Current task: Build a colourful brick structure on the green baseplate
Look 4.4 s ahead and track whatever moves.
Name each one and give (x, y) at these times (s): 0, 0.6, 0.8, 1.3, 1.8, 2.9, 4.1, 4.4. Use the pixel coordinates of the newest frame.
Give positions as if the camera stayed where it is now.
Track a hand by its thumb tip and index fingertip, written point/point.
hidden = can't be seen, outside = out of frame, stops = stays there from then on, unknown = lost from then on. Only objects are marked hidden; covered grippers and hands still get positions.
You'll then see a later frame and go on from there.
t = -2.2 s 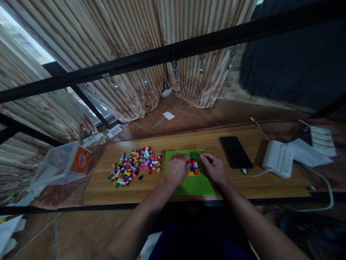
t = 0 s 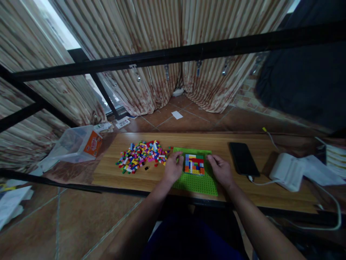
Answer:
left hand: (182, 158)/(184, 154) (151, 172)/(153, 169) (144, 172)/(146, 168) (144, 160)/(144, 156) (147, 155)/(147, 154) (147, 157)/(147, 153) (160, 174)/(155, 161) (161, 177)/(155, 164)
right hand: (209, 157)/(205, 158) (208, 160)/(206, 160) (208, 161)/(207, 161) (208, 162)/(208, 161) (207, 162)/(207, 161) (207, 161)/(207, 161) (207, 158)/(206, 157) (159, 170)/(159, 170)

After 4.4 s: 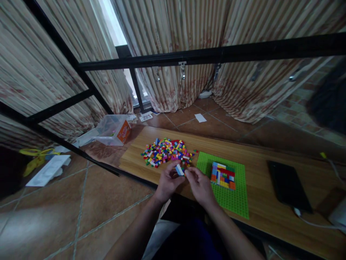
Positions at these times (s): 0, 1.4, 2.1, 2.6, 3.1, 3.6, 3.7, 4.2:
long white brick: (180, 170) (172, 167) (185, 184) (221, 194) (225, 180) (222, 177) stops
long light blue brick: (178, 170) (170, 168) (182, 185) (190, 187) (204, 192) (218, 198) stops
left hand: (188, 179)/(182, 163) (173, 169)/(170, 163) (183, 180)/(181, 174) (194, 180)/(193, 175) (212, 189)/(215, 185) (223, 202)/(223, 184) stops
right hand: (187, 170)/(185, 170) (176, 161)/(173, 160) (182, 173)/(180, 175) (221, 183)/(218, 183) (227, 175)/(227, 171) (223, 172)/(223, 174) stops

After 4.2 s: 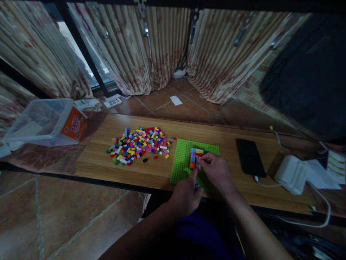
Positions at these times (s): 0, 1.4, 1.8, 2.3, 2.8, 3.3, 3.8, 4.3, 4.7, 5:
long light blue brick: (197, 186) (191, 185) (197, 185) (207, 178) (204, 182) (208, 185) (210, 178) (208, 166) (206, 163) (204, 160)
left hand: (202, 190)/(200, 170) (195, 184)/(192, 170) (201, 182)/(200, 172) (202, 182)/(202, 177) (204, 178)/(204, 175) (205, 185)/(207, 179) (207, 182)/(210, 182) (206, 175)/(208, 173) (205, 177)/(209, 174) (201, 179)/(204, 169)
right hand: (199, 159)/(200, 162) (206, 174)/(201, 174) (200, 193)/(197, 183) (207, 185)/(203, 185) (207, 187)/(204, 186) (215, 186)/(208, 183) (216, 176)/(209, 174) (208, 165)/(207, 163) (206, 164)/(206, 160) (206, 162)/(205, 159)

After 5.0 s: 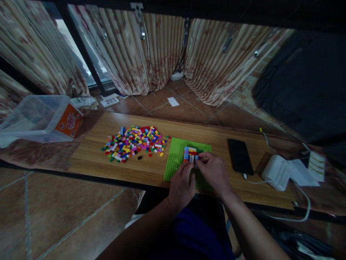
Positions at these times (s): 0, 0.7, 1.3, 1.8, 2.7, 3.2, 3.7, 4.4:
left hand: (193, 175)/(196, 166) (192, 181)/(196, 166) (192, 180)/(199, 167) (192, 179)/(197, 170) (169, 182)/(176, 170) (159, 179)/(164, 167) (132, 165)/(134, 158) (143, 162)/(145, 160)
right hand: (198, 160)/(197, 157) (199, 159)/(195, 158) (203, 158)/(197, 156) (200, 164)/(193, 159) (208, 165)/(207, 156) (196, 167)/(203, 151) stops

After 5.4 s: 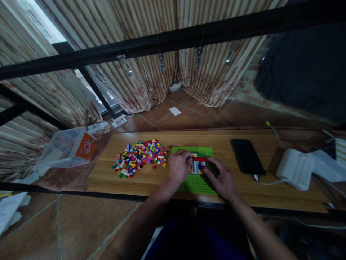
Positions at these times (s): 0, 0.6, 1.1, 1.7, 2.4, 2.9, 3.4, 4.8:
left hand: (190, 159)/(195, 159) (190, 158)/(194, 158) (191, 157)/(194, 157) (191, 158)/(193, 159) (191, 160)/(193, 161) (193, 163)/(193, 163) (193, 166)/(195, 161) (141, 172)/(142, 168)

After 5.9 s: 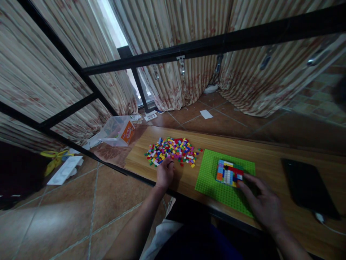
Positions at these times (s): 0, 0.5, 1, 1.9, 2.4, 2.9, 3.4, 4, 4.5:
left hand: (173, 163)/(175, 165) (176, 162)/(176, 159) (177, 162)/(177, 162) (177, 158)/(178, 156) (177, 158)/(178, 156) (177, 158)/(179, 156) (184, 159)/(186, 157) (219, 166)/(223, 167) (225, 164)/(226, 167)

